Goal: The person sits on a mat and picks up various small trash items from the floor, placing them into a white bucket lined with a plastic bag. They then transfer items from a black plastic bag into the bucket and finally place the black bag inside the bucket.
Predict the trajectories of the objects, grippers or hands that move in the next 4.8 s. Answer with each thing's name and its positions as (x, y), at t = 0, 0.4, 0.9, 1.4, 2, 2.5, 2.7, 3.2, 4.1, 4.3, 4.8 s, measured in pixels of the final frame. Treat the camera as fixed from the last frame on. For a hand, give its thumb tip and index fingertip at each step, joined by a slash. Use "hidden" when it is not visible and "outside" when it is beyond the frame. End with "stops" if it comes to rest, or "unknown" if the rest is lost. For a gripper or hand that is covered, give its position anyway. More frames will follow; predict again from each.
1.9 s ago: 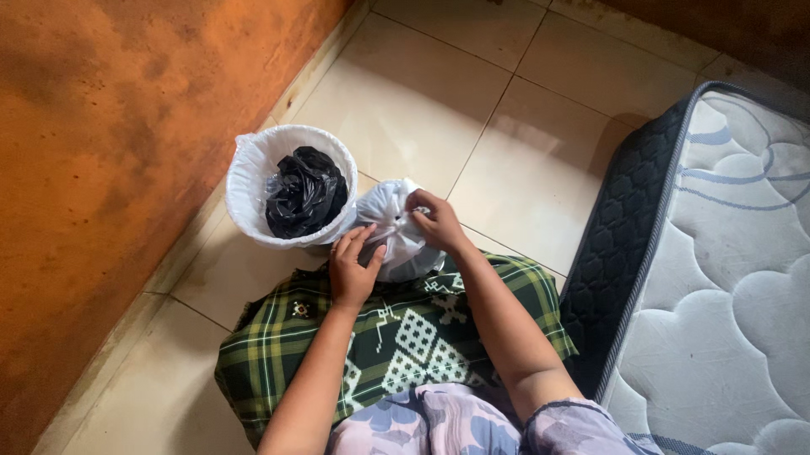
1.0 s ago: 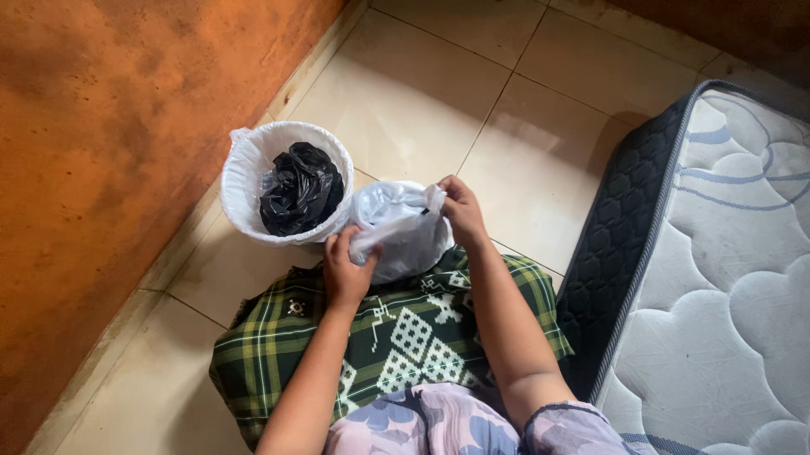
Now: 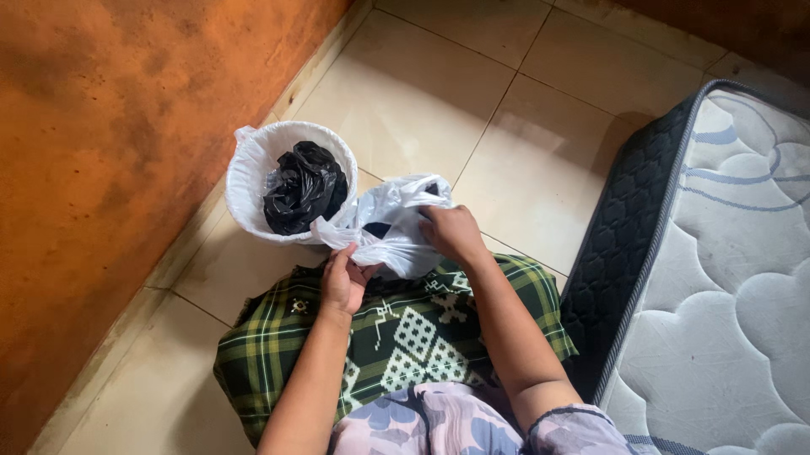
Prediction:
white plastic carrier bag: (397, 227) (404, 229) (413, 227) (405, 230) (411, 220) (408, 225) (421, 226) (431, 205) (433, 213) (434, 211) (421, 216)
crumpled black plastic bag: (432, 190) (432, 190) (432, 190) (432, 190) (431, 200) (435, 183) (392, 158) (286, 176) (320, 191) (320, 189) (295, 180)
left hand: (350, 247)/(356, 240) (336, 246)/(345, 238) (353, 243)/(357, 236) (335, 244)/(335, 229) (369, 247)/(345, 231) (373, 245)/(365, 228) (376, 245)/(368, 228) (381, 247)/(361, 229) (394, 257)/(368, 230) (389, 255)/(365, 230) (376, 249)/(364, 227)
right hand: (423, 224)/(424, 216) (457, 209)/(470, 210) (492, 179)/(474, 190) (477, 175)/(470, 174) (415, 233)/(416, 206) (457, 175)/(457, 153) (412, 165)/(421, 125) (283, 201)/(268, 164) (315, 214)/(296, 184) (308, 213)/(293, 184) (369, 180)/(373, 166)

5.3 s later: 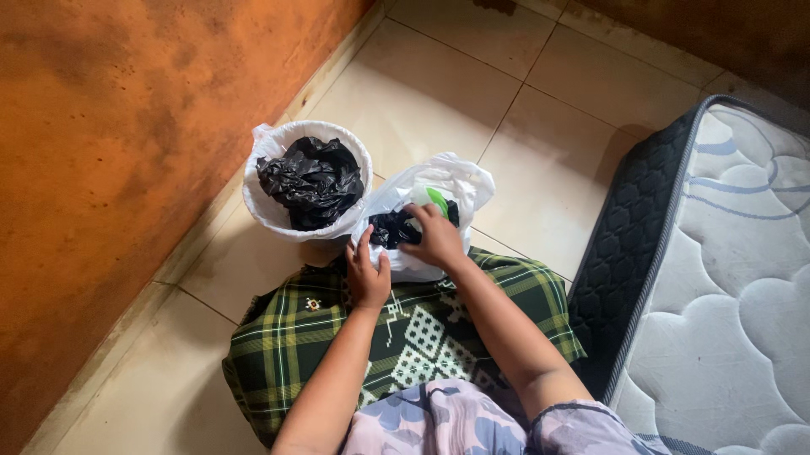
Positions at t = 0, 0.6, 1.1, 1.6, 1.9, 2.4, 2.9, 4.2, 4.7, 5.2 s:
white plastic carrier bag: (425, 215) (423, 216) (425, 218) (419, 228) (419, 228) (419, 227) (418, 227) (440, 216) stops
crumpled black plastic bag: (394, 229) (393, 231) (407, 223) (451, 192) (460, 187) (460, 189) (453, 189) (319, 186) (331, 195) (322, 185)
left hand: (382, 254)/(370, 226) (377, 257)/(367, 225) (378, 257)/(367, 225) (378, 258)/(369, 224) (378, 259)/(369, 225) (379, 258)/(370, 224) (379, 259)/(371, 225) (388, 256)/(374, 231) (408, 259)/(378, 230) (385, 261)/(377, 231)
right hand: (403, 249)/(407, 208) (403, 246)/(406, 223) (425, 230)/(424, 216) (463, 198)/(454, 186) (472, 190)/(458, 185) (471, 191)/(458, 187) (465, 192)/(455, 185) (302, 224)/(284, 193) (315, 238)/(301, 211) (319, 212)/(302, 194)

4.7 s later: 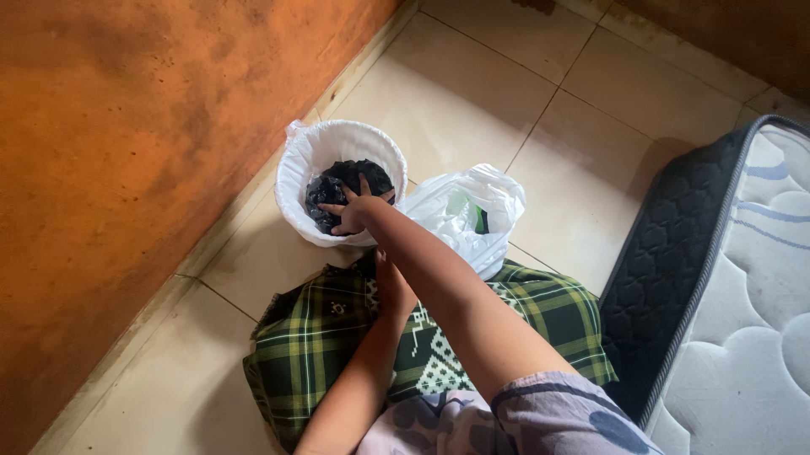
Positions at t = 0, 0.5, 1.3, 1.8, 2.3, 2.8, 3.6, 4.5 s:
white plastic carrier bag: (464, 221) (461, 222) (451, 222) (449, 238) (449, 232) (451, 237) (469, 215) (467, 216)
crumpled black plastic bag: (351, 193) (344, 183) (351, 175) stops
crumpled translucent white plastic bag: (452, 219) (452, 219) (443, 229) (461, 209) (514, 175) (475, 177) (371, 157) (343, 190)
left hand: (427, 262)/(398, 232) (403, 263)/(396, 232) (402, 261)/(395, 227) (403, 261)/(395, 227) (403, 260)/(395, 224) (403, 260)/(397, 224) (409, 255)/(403, 223) (426, 261)/(408, 236)
right hand: (332, 236)/(318, 208) (339, 211)/(323, 191) (437, 258)/(434, 228) (473, 209)/(470, 203) (532, 183)/(505, 166) (508, 193)/(495, 170) (367, 181)/(393, 172) (331, 227)/(314, 190)

